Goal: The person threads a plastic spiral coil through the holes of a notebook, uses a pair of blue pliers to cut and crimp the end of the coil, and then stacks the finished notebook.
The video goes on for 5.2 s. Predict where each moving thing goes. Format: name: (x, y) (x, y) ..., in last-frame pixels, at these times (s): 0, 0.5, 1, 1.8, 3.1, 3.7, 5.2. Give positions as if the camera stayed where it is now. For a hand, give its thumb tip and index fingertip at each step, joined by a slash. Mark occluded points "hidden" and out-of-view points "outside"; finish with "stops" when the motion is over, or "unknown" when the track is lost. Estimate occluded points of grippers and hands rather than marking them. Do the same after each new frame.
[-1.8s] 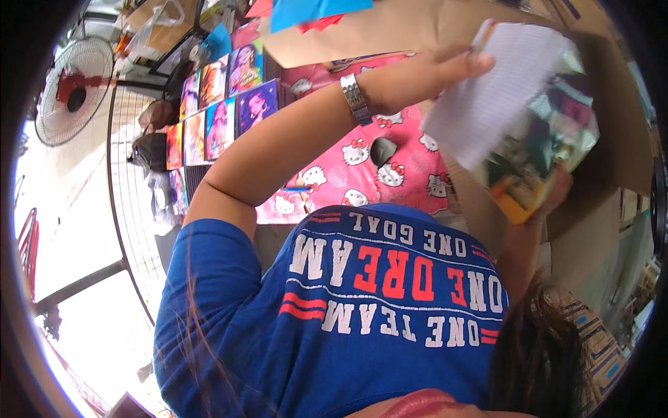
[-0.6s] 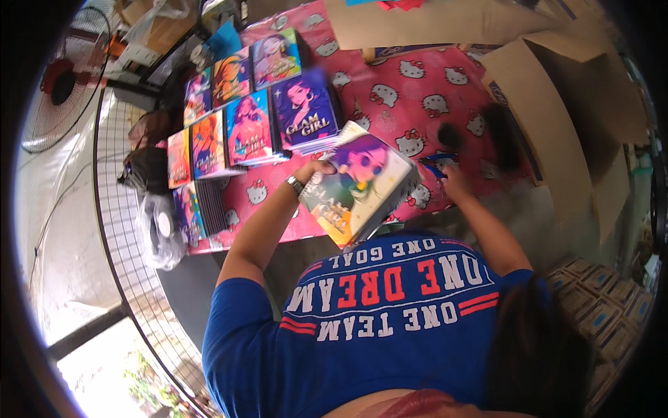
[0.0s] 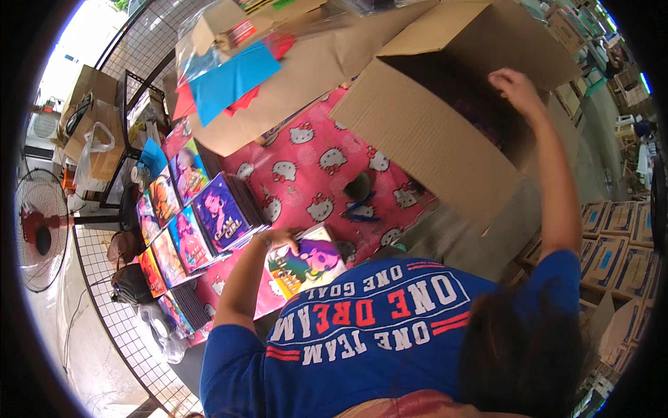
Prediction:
stack of unbound notebooks (green-yellow cover): (306, 263) (328, 297) stops
stack of unbound notebooks (purple cover): hidden (466, 140) (462, 148) (469, 149) (411, 113) (303, 280) (300, 280)
open cardboard box: (459, 110) (459, 110) (464, 96) (447, 92) (452, 117) stops
left hand: (298, 254)/(311, 232) (435, 172)/(447, 135) (458, 176)/(478, 151) (459, 166)/(482, 155) (326, 116)/(331, 101) (276, 253)/(293, 241) (255, 259)/(273, 244)
right hand: (490, 77)/(490, 79) (459, 108)/(461, 119) (455, 117)/(453, 130) (465, 133)/(467, 143) (493, 109)/(483, 105) (339, 251)/(323, 253) (331, 215)/(316, 212)

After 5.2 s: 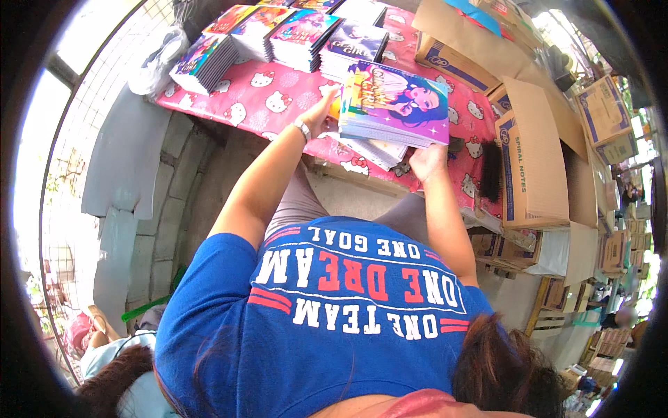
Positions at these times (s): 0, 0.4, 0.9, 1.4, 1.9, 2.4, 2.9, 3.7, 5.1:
stack of unbound notebooks (purple cover): (395, 104) (392, 106) (391, 122) stops
purple Glam Girl notebook: hidden hidden (397, 114) (424, 64) (405, 61) (409, 60) (407, 58) (406, 60) (419, 70)
olive green rubber pad: (457, 147) (457, 147) (457, 147) (457, 147) (457, 147) (457, 147) (457, 147) (457, 147) (517, 62)
black spiral coil: hidden hidden hidden (502, 132) (508, 92) (502, 93) (496, 101) (504, 102) (521, 125)
left hand: (335, 86)/(349, 103) (310, 92)/(323, 102) (412, 96)/(413, 86) (428, 54)/(436, 41) (447, 71)/(451, 63) (461, 82)/(455, 68) (460, 86)/(450, 72) (458, 92)/(475, 76) (449, 103)/(450, 79)
right hand: (438, 122)/(422, 114) (436, 134)/(425, 129) (483, 162)/(485, 160) (502, 129)/(499, 107) (494, 82)/(490, 69) (486, 89)/(482, 72) (482, 100)/(485, 88) (492, 92)/(495, 77) (538, 94)/(496, 80)

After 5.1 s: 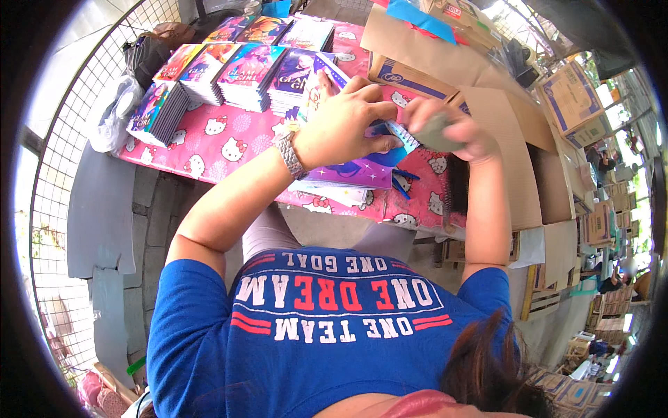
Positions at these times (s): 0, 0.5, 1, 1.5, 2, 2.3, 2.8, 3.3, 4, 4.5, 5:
purple Glam Girl notebook: (355, 117) (351, 120) (355, 129) (355, 128) (361, 128) (362, 130) (356, 129) (359, 133) (353, 109) (345, 108) (340, 100)
blue-handled pliers: (402, 181) (402, 181) (402, 181) (402, 181) (402, 181) (402, 181) (402, 181) (402, 181) (402, 181) (388, 165) (365, 140)
olive green rubber pad: (438, 133) (425, 127) (430, 104) (412, 95) (396, 100) (408, 91) (380, 82) (370, 81) hidden hidden hidden
black spiral coil: (455, 167) (452, 180) (438, 164) (430, 148) (430, 140) (419, 133) (407, 118) (398, 120) (372, 78) (371, 76) (358, 67)
left hand: (387, 145)/(386, 120) (391, 147)/(386, 114) (363, 126)/(362, 96) (364, 125)/(361, 96) (363, 121)/(357, 94) (367, 123)/(358, 94) (341, 101)/(327, 83) (346, 107)/(333, 86) (338, 86)/(321, 77) (335, 86)/(323, 81) (323, 88)/(310, 94)
right hand: (473, 132)/(429, 125) (442, 122)/(403, 113) (420, 109)/(388, 103) (436, 89)/(390, 88) (411, 82)/(378, 83) (408, 78)/(373, 80) (377, 76)/(353, 83) (378, 68)/(349, 73) (391, 135)/(399, 127) (424, 176)/(430, 167) (349, 151)/(366, 111)

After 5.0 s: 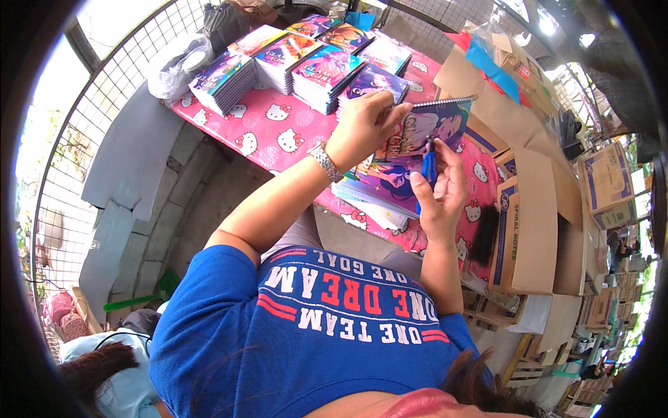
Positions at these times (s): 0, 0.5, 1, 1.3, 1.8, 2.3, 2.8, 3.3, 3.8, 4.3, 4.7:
purple Glam Girl notebook: (423, 129) (415, 136) (419, 140) (422, 128) (432, 132) (436, 126) (285, 155) (281, 142) (290, 139) stops
purple Glam Girl notebook: hidden hidden hidden hidden hidden hidden (393, 167) (393, 167) (396, 174) (408, 146) (403, 139)
blue-handled pliers: (428, 170) (433, 113) (457, 108) (425, 168) (425, 141) (410, 169) (413, 223) (426, 231) stops
black spiral coil: (438, 102) (431, 117) (420, 112) (437, 100) (442, 111) (439, 114) (305, 162) (298, 152) (301, 151) (306, 149) (314, 147)
black spiral coil: hidden hidden hidden hidden hidden hidden hidden hidden (496, 212) (487, 180) (482, 173)
left hand: (403, 111)/(389, 112) (395, 119)/(390, 114) (407, 113)/(402, 105) (404, 101)/(393, 98) (401, 118)/(398, 106) (385, 124)/(388, 110) (253, 158)/(249, 160) (254, 144)/(248, 143) (413, 151)/(416, 146) (425, 122)/(436, 117) (436, 155)/(440, 136)
right hand: (413, 176)/(436, 144) (428, 119)/(431, 91) (436, 116)/(458, 88) (414, 149)/(433, 134) (403, 143)/(423, 127) (410, 146)/(398, 147) (421, 215)/(427, 211) (474, 224)/(478, 224) (490, 217)/(494, 211) (479, 176)/(480, 164) (473, 171)/(476, 156)

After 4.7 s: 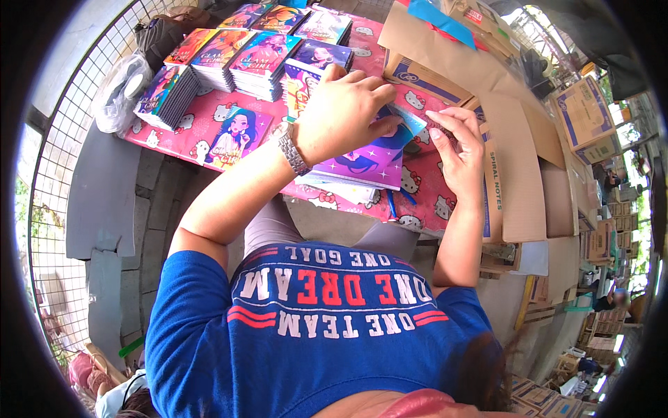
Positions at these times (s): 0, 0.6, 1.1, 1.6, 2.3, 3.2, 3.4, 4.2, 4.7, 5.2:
purple Glam Girl notebook: (353, 110) (351, 110) (356, 109) (352, 109) (359, 114) (365, 118) (366, 118) (371, 124) (373, 128) (371, 129)
olive green rubber pad: (412, 147) (412, 147) (412, 147) hidden hidden (442, 133) (445, 131) (444, 116) (419, 96) (391, 92)
black spiral coil: (444, 130) (442, 141) (443, 135) (436, 136) (444, 163) (476, 193) (451, 172) (458, 176) (443, 158) (425, 149)
left hand: (388, 120)/(388, 98) (396, 124)/(387, 101) (399, 121)/(397, 102) (412, 134)/(421, 121) (393, 142)/(387, 110) (395, 146)/(391, 106) (395, 145)/(390, 109) (395, 143)/(390, 100) (367, 115)/(366, 87) (361, 122)/(355, 87)
right hand: (433, 128)/(432, 112) (431, 144)/(433, 128) (442, 131)/(432, 121) (434, 133)/(437, 113) (403, 143)/(413, 141) (455, 150)/(421, 118) (444, 141)/(414, 116) (457, 130)/(414, 103) (421, 103)/(386, 87) (415, 99)/(374, 79)

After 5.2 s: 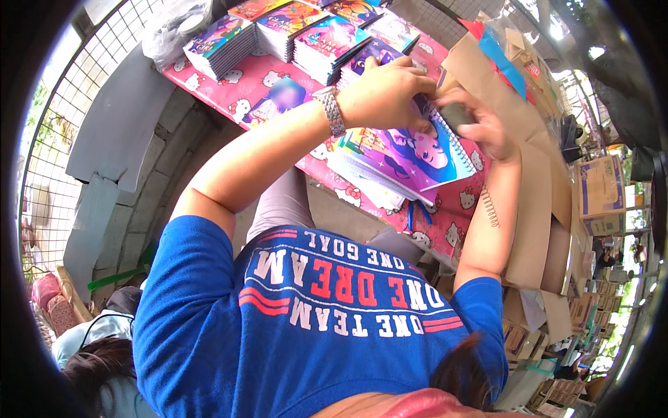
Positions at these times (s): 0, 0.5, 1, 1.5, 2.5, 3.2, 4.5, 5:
purple Glam Girl notebook: (420, 142) (422, 137) (430, 140) (447, 112) (429, 119) (436, 124) (246, 92) (278, 114)
blue-handled pliers: (417, 213) (417, 213) (417, 213) (417, 213) (466, 203) (422, 142) hidden (403, 217)
olive green rubber pad: (456, 116) (455, 94) (451, 94) hidden hidden hidden hidden hidden
black spiral coil: (475, 176) (463, 152) (460, 138) (463, 91) (448, 97) (458, 108) hidden (297, 125)
left hand: (422, 133)/(426, 99) (402, 101)/(403, 79) (416, 102)/(412, 79) (414, 80)/(403, 72) (399, 93)/(401, 77) (408, 95)/(405, 82) (305, 79)/(307, 78) (286, 121)/(280, 104)
right hand: (481, 130)/(449, 99) (464, 110)/(434, 84) (466, 97)/(435, 79) (433, 158)/(447, 149) (467, 195)/(480, 191) (414, 142)/(433, 121) (402, 196)/(411, 186) (452, 202)/(461, 200)

